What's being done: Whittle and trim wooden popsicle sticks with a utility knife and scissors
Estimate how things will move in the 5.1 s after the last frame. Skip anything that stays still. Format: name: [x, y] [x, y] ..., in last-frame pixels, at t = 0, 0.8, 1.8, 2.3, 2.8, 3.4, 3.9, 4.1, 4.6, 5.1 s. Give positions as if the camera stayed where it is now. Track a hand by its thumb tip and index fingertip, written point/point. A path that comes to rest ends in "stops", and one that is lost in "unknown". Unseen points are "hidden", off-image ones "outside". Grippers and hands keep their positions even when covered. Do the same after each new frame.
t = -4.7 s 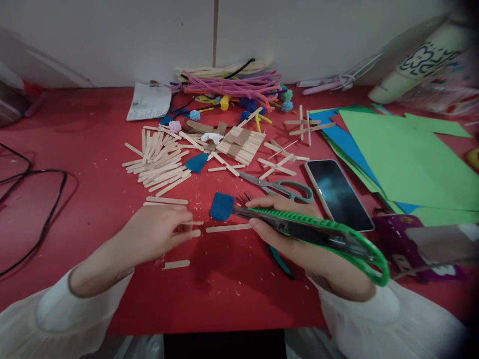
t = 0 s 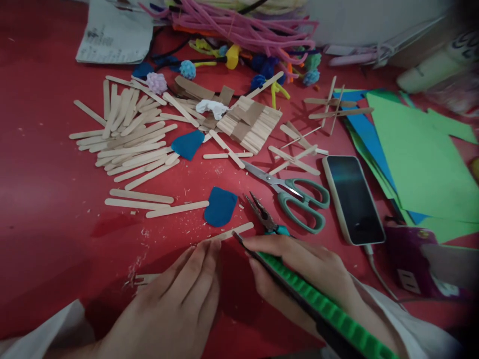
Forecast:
green utility knife: [318, 304] [344, 266] [341, 268] [348, 285] [341, 288] [340, 267] [350, 295] [349, 295] [355, 295] [355, 322]
wooden popsicle stick: [228, 234] [226, 243] [226, 247] [226, 247] [225, 247] [227, 248] [225, 246] [225, 246] [233, 248] [227, 249]
left hand: [208, 303]/[215, 270] [207, 239]/[209, 241] [212, 242]/[209, 245] [213, 241]/[210, 244] [215, 242]/[208, 246] [213, 241]/[210, 245] [214, 242]/[210, 246] [214, 241]/[210, 245] [211, 241]/[213, 243] [213, 241]/[212, 250]
right hand: [258, 261]/[245, 252] [254, 252]/[247, 244] [250, 257]/[246, 257] [251, 269]/[245, 262] [251, 270]/[242, 263] [254, 260]/[250, 258] [256, 274]/[244, 266] [256, 276]/[244, 268] [262, 307]/[249, 269] [253, 286]/[237, 281]

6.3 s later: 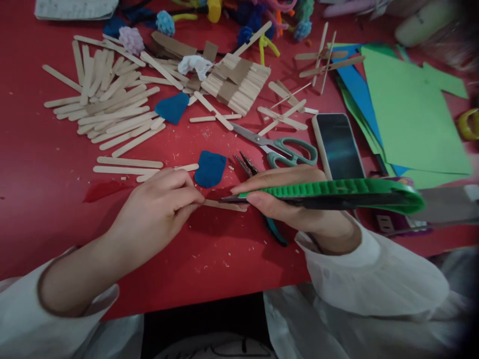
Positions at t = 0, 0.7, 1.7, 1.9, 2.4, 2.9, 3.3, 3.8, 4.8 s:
green utility knife: [326, 194] [326, 203] [326, 210] [332, 242] [315, 202] [324, 194] [315, 198] [314, 206] [321, 200]
left hand: [196, 196]/[200, 205] [196, 196]/[202, 205] [196, 196]/[202, 205] [201, 197]/[205, 205] [197, 192]/[200, 196] stops
right hand: [246, 195]/[231, 198] [242, 203]/[229, 202] [240, 206]/[229, 210] [236, 221]/[227, 221] [236, 202]/[224, 197] [239, 192]/[227, 190] [236, 193]/[224, 191] [236, 198]/[223, 197] [237, 194]/[225, 192]

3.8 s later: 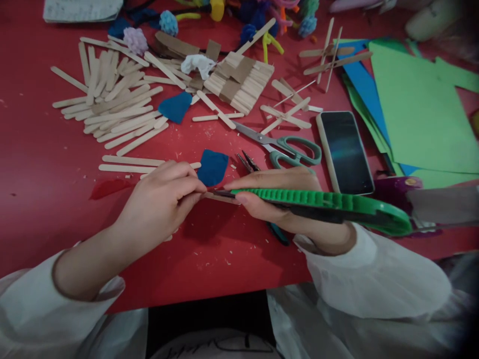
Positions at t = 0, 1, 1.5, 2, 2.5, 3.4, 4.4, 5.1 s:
green utility knife: [316, 204] [323, 199] [319, 217] [332, 199] [322, 202] [339, 200] [335, 239] [302, 270]
left hand: [201, 188]/[205, 194] [199, 189]/[203, 194] [200, 188]/[205, 198] [198, 188]/[204, 196] [199, 188]/[204, 196] [202, 196]/[205, 196] [199, 199]/[204, 206] [186, 202]/[205, 208]
right hand: [237, 196]/[224, 195] [239, 192]/[226, 190] [236, 205]/[224, 209] [244, 189]/[232, 189] [240, 193]/[228, 191] [248, 180]/[232, 176] [245, 199]/[230, 199] [232, 213]/[218, 211]

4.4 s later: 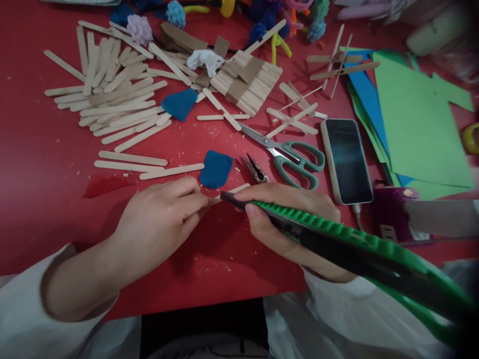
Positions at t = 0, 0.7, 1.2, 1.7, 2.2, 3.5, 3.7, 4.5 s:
green utility knife: [352, 254] [315, 285] [363, 246] [346, 254] [340, 256] [362, 256] [351, 257] [345, 259]
left hand: [201, 202]/[206, 208] [188, 205]/[207, 211] [201, 203]/[201, 216] [199, 202]/[210, 208] [201, 203]/[209, 210] [199, 203]/[213, 206] [200, 203]/[208, 210] [195, 203]/[208, 209]
right hand: [252, 205]/[237, 204] [238, 220]/[223, 216] [252, 200]/[238, 196] [250, 205]/[231, 205] [246, 208]/[231, 208] [251, 206]/[236, 202] [253, 206]/[234, 202] [247, 206]/[230, 206]

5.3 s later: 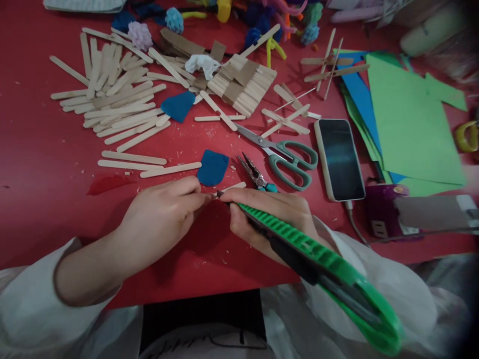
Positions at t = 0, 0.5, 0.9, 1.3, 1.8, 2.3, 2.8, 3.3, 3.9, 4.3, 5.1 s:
green utility knife: [314, 261] [342, 230] [338, 241] [337, 250] [326, 255] [332, 255] [321, 260] [306, 283] [325, 259] [325, 254] [317, 266]
wooden popsicle stick: [222, 192] [221, 202] [220, 205] stops
left hand: [188, 201]/[203, 207] [194, 192]/[206, 195] [199, 190]/[203, 195] [199, 204]/[206, 208] [199, 214]/[205, 211] [197, 208]/[205, 204] [195, 207]/[205, 205] [193, 205]/[206, 206] [194, 207]/[205, 202] [195, 208]/[210, 198] [190, 211]/[211, 199]
right hand: [236, 212]/[223, 206] [247, 194]/[232, 193] [242, 203]/[228, 203] [244, 206]/[227, 209] [236, 213]/[223, 213] [237, 210]/[224, 209] [235, 217]/[224, 214] [232, 226]/[216, 222] [240, 213]/[226, 214] [240, 214]/[226, 213] [237, 220]/[223, 217]

